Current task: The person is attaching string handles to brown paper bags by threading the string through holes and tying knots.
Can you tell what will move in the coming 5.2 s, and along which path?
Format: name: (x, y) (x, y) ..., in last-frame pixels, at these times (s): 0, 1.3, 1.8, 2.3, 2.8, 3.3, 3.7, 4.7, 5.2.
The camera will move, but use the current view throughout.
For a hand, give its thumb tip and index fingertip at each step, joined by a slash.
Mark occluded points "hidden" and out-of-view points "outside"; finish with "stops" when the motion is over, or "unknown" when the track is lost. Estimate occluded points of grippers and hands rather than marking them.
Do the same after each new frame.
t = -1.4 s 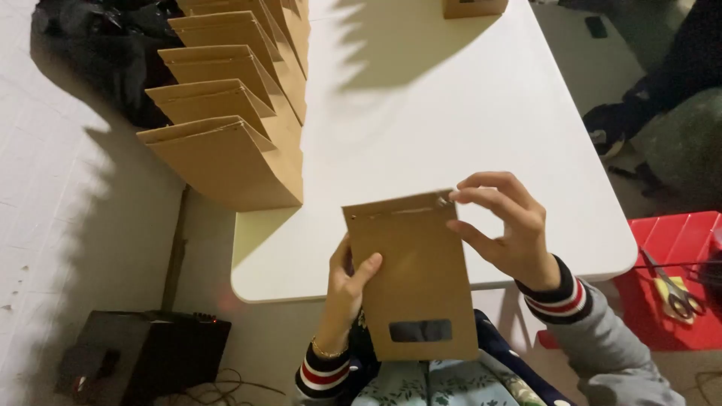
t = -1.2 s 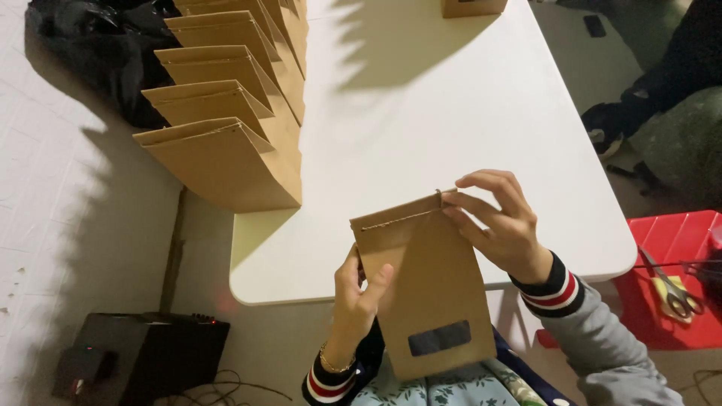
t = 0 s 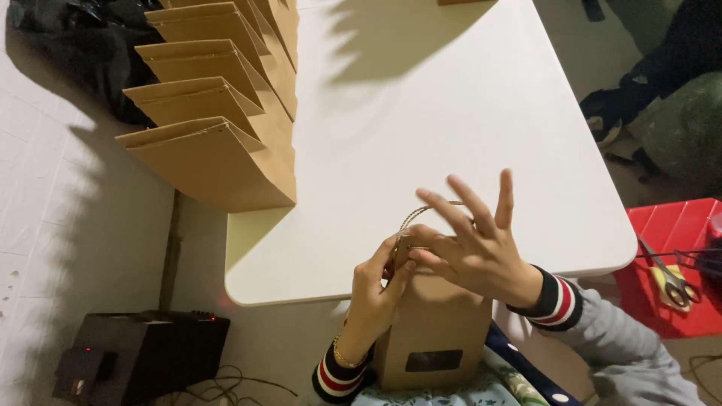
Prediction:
brown paper bag with window: (434, 316) (447, 296) (459, 321) (433, 310) (439, 333) (469, 327) (490, 332) outside outside
left hand: (412, 259)/(414, 232) (418, 246)/(415, 235) (419, 264)/(420, 267) (406, 264)/(407, 246) (428, 289)/(437, 268) (430, 289)/(435, 271) (441, 295)/(444, 282) (240, 215)/(186, 207) unknown
right hand: (406, 254)/(405, 222) (438, 234)/(427, 238) (449, 230)/(459, 240) (500, 197)/(492, 198) (507, 341)/(464, 333) (526, 214)/(516, 180) (556, 256)/(534, 240) (532, 20)/outside outside

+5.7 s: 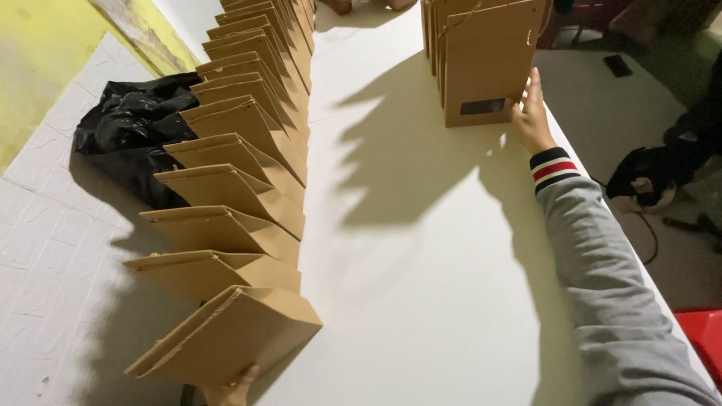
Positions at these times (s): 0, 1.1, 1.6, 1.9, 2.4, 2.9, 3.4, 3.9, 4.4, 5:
brown paper bag with window: (487, 68) (470, 218) stops
brown paper bag with window: (226, 338) outside outside outside outside outside outside outside outside outside
left hand: (262, 367)/(209, 346) outside outside outside outside outside outside outside outside outside
right hand: (513, 99)/(536, 69) outside/(466, 374) outside outside outside outside outside (546, 359)/(538, 379) outside outside/(563, 360)

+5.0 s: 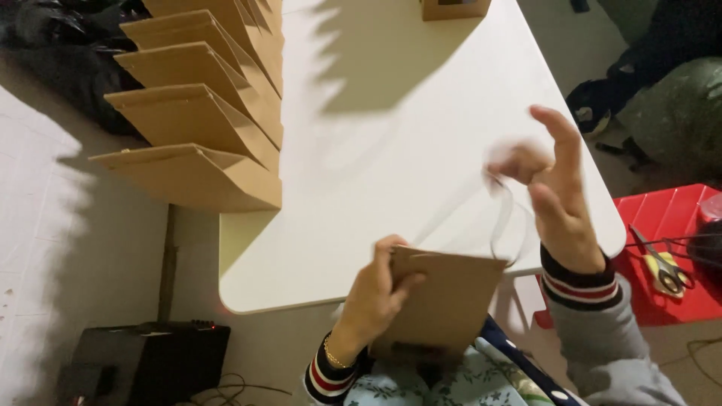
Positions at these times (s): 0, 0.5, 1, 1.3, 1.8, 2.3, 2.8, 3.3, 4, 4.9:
brown paper bag with window: (438, 304) (500, 71) outside outside (466, 3) stops
brown paper bag with window: (197, 179) (197, 179) (197, 179) (197, 179) (235, 197) (376, 224) (432, 292) (427, 298) (414, 292) (403, 317)
left hand: (419, 279)/(403, 249) (200, 303)/(156, 290) (157, 224)/(179, 196) (166, 223)/(186, 200) (233, 232)/(190, 213) (423, 325)/(400, 272) (417, 325)/(386, 262) (412, 332)/(381, 272) (391, 316)/(365, 267) (379, 254)/(377, 242)
right hand: (533, 195)/(527, 119) (524, 80)/(542, 28) outside outside outside (411, 269)/(415, 182) (479, 228)/(483, 218) (476, 227)/(468, 224) (464, 237)/(459, 223) (427, 319)/(424, 330)

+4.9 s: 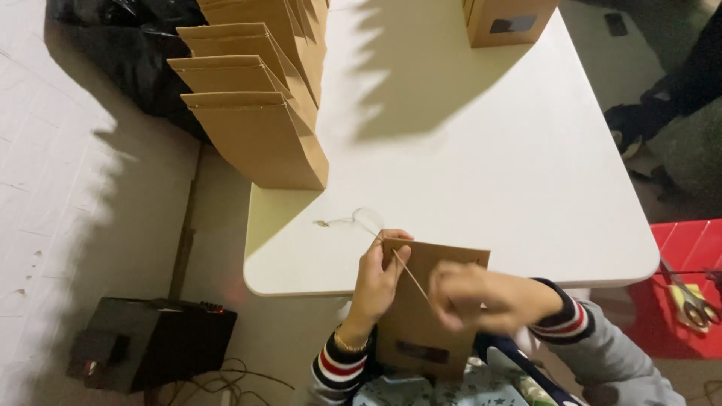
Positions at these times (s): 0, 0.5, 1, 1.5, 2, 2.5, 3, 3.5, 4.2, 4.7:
brown paper bag with window: (431, 310) (440, 321) (434, 311) (475, 316) (444, 246) outside outside (513, 52) stops
brown paper bag with window: (259, 141) (259, 141) (259, 141) (259, 141) (259, 141) (259, 141) (261, 142) (269, 152) (452, 266) (454, 323)
left hand: (408, 249)/(404, 238) (418, 277)/(411, 262) (416, 265)/(404, 260) (458, 293)/(452, 270) (392, 218)/(391, 217) (253, 175)/(203, 156) (266, 167)/(242, 142) (282, 183)/(247, 163) (420, 308)/(367, 258) (434, 332)/(419, 283)
right hand: (459, 312)/(453, 324) (492, 218)/(470, 224) (562, 169)/(556, 182) (505, 219)/(523, 246) (483, 258)/(467, 189) (559, 7)/outside outside (560, 67)/(604, 35) (490, 268)/(500, 216) (491, 256)/(487, 251)

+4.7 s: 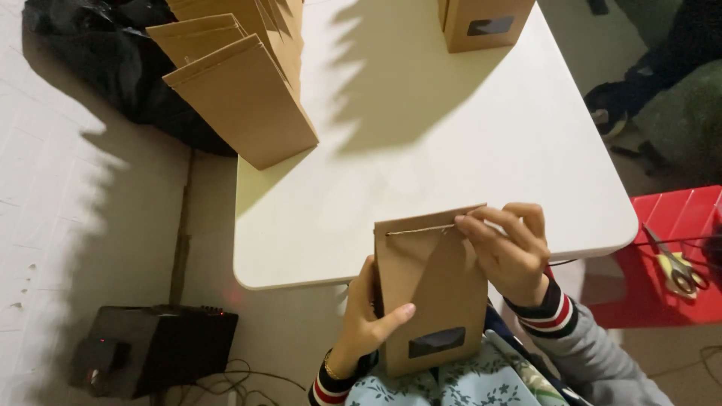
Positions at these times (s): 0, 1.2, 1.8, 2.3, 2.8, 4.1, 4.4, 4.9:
brown paper bag with window: (431, 291) (425, 284) (417, 281) (419, 282) (421, 285) (437, 283) (446, 287) (447, 217)
left hand: (413, 302)/(398, 257) (410, 242)/(412, 247) (393, 239)/(386, 256) (388, 242)/(373, 221) (386, 242)/(377, 225) (414, 255)/(414, 244) (431, 261)/(425, 257) (391, 199)/(390, 179)
right hand: (464, 225)/(460, 220) (432, 233)/(429, 231) (504, 306)/(498, 317) (428, 212)/(425, 213) (412, 220)/(403, 221) (470, 207)/(475, 215) (483, 144)/(487, 133) (484, 235)/(483, 184)

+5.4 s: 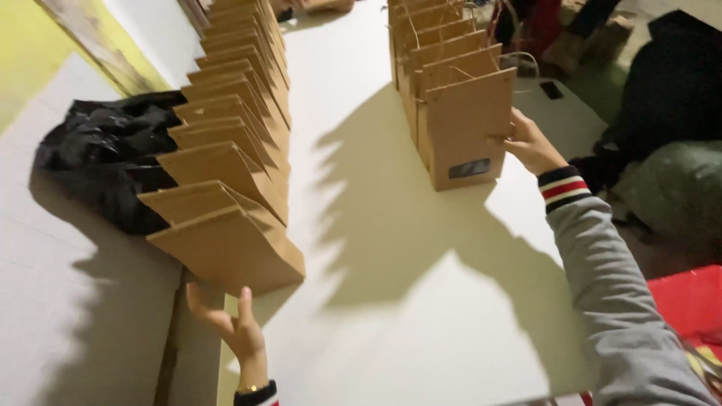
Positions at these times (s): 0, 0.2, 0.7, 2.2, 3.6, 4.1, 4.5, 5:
brown paper bag with window: (467, 133) (460, 92) (484, 62) (447, 192) stops
brown paper bag with window: (231, 253) (231, 253) (236, 252) (246, 261) outside outside outside outside
left hand: (245, 291)/(191, 287) (250, 287)/(194, 278) (263, 282)/(216, 267) (279, 302)/(243, 277) outside/(406, 397) outside outside/(411, 399) outside/(409, 393)
right hand: (489, 142)/(487, 104) (487, 128)/(485, 96) (480, 111)/(485, 77) (519, 117)/(533, 106) (485, 350)/(477, 349) (495, 360)/(501, 358) (488, 359)/(486, 358) (486, 357)/(491, 335)

